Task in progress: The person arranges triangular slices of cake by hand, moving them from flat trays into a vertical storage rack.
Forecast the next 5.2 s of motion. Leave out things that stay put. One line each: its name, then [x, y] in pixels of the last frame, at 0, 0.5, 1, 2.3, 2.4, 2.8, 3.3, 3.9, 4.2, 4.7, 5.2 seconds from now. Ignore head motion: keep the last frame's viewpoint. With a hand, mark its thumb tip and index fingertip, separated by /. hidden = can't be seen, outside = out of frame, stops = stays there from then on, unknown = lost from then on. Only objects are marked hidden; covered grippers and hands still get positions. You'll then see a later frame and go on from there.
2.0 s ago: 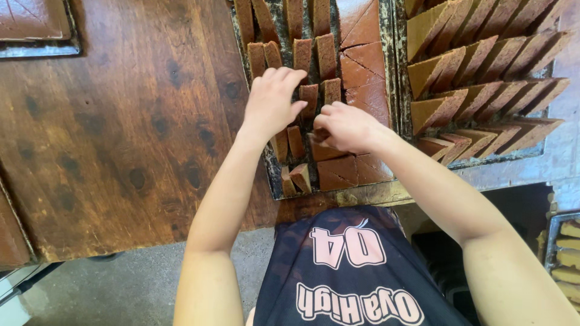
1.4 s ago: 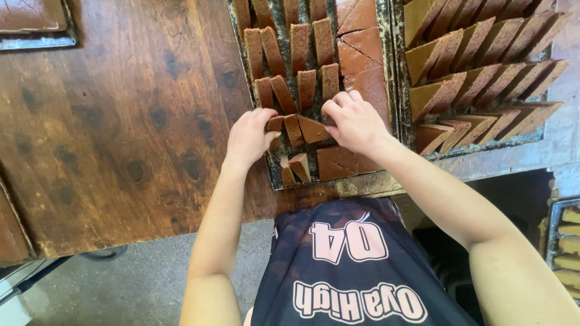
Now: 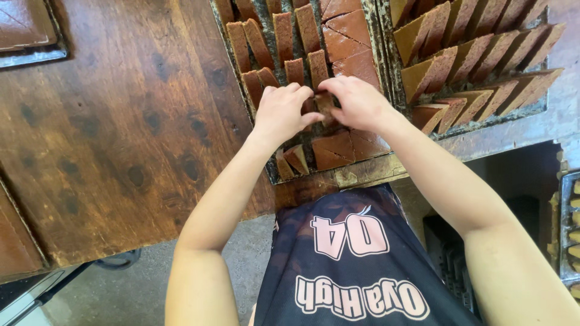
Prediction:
triangular brown cake slice: [338, 145] [327, 147] [314, 150] [318, 140] [319, 142] [317, 147] [314, 154] stops
triangular brown cake slice: [326, 159] [326, 159] [326, 159] [337, 140] [335, 139] [334, 144] stops
triangular brown cake slice: [343, 6] [343, 6] [343, 6] [343, 6] [343, 6] [343, 6] [343, 6] [343, 6] outside outside outside
left hand: [319, 118]/[309, 96] [300, 124]/[299, 93] [282, 126]/[292, 92] [316, 152]/[318, 128] [312, 146]/[315, 130] [305, 144]/[316, 130] [324, 69]/[342, 45] outside outside outside outside
right hand: [329, 108]/[322, 88] [322, 161]/[323, 137] [326, 152]/[319, 138] [342, 137]/[329, 118] [343, 138]/[328, 115] [348, 140]/[341, 114] [375, 92]/[364, 73] [330, 4]/outside outside outside outside

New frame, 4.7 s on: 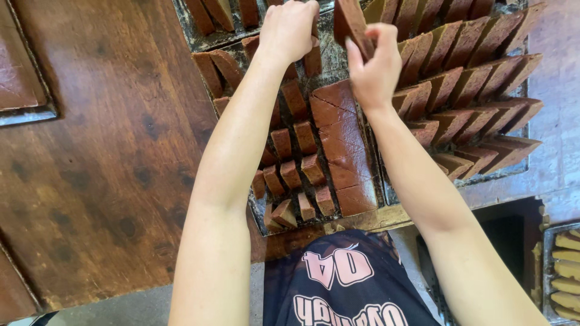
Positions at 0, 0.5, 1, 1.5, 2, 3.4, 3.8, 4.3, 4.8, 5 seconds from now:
triangular brown cake slice: [352, 27] [331, 29] [331, 34] [331, 39] stops
triangular brown cake slice: [335, 92] [335, 92] [335, 92] [327, 93] [346, 125] [322, 104] [321, 98] [328, 95] stops
triangular brown cake slice: [324, 110] [324, 110] [324, 110] [324, 110] [375, 129] [353, 98] stops
triangular brown cake slice: [345, 120] [345, 120] [345, 120] [345, 120] [345, 120] [345, 120] [339, 129] [349, 148] [349, 147] [354, 134]
triangular brown cake slice: [333, 140] [333, 140] [333, 140] [333, 140] [333, 140] [333, 140] [333, 140] [351, 171] [348, 180] [353, 176]
left hand: [314, 41]/[310, 20] [312, 47]/[313, 14] [313, 40]/[312, 13] [311, 36]/[320, 1] [344, 133]/[337, 108] [323, 103]/[321, 83] [317, 98]/[313, 79] [357, 151]/[355, 134] [361, 151]/[376, 120] [366, 122]/[357, 111]
right hand: [351, 41]/[369, 35] [325, 53]/[346, 9] [334, 54]/[341, 20] [329, 98]/[345, 86] [384, 131]/[389, 121] [342, 128]/[357, 118] [344, 142]/[355, 124] [365, 176]/[369, 161] [361, 181]/[363, 160] [372, 178]/[370, 167]

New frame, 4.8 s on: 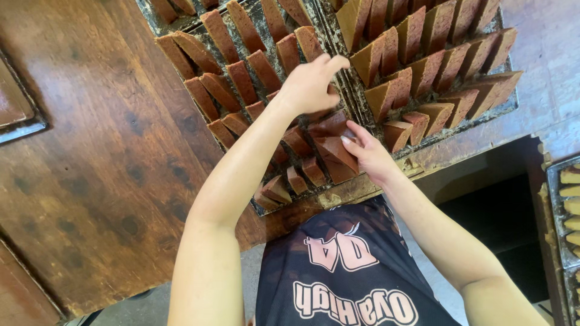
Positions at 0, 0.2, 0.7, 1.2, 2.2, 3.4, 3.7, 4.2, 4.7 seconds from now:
triangular brown cake slice: [324, 106] [330, 95] [331, 93] stops
triangular brown cake slice: [339, 150] [341, 144] [331, 108] [309, 97] [312, 87] stops
triangular brown cake slice: [329, 127] [329, 127] [329, 127] [329, 128] [344, 140] [326, 128] [323, 127] [323, 124] [329, 124]
triangular brown cake slice: [325, 146] [325, 146] [325, 146] [325, 146] [353, 174] [345, 122] [345, 116] stops
triangular brown cake slice: [341, 169] [341, 169] [341, 169] [341, 169] [341, 169] [341, 169] [341, 169] [342, 146] [351, 146]
left hand: [337, 107]/[345, 72] [339, 80]/[328, 71] [339, 138]/[342, 91] [311, 101]/[305, 81] [337, 148]/[341, 127] [322, 129]/[320, 110] [319, 128]/[315, 112] [320, 124]/[312, 108] [331, 130]/[328, 124]
right hand: [345, 141]/[346, 123] [353, 134]/[352, 126] [352, 100]/[335, 94] [331, 126]/[343, 112] [357, 162]/[353, 143] [339, 132]/[353, 101] [342, 127]/[343, 92] [339, 150]/[357, 133] [363, 139]/[376, 128]

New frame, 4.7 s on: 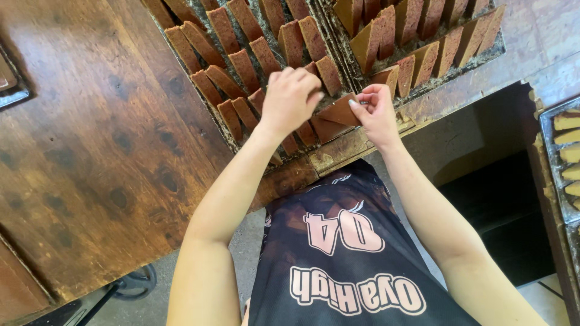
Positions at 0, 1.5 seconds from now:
triangular brown cake slice: [341, 110] [405, 72]
left hand: [318, 91]/[314, 84] [395, 174]/[390, 168]
right hand: [353, 104]/[365, 92] [420, 67]/[442, 55]

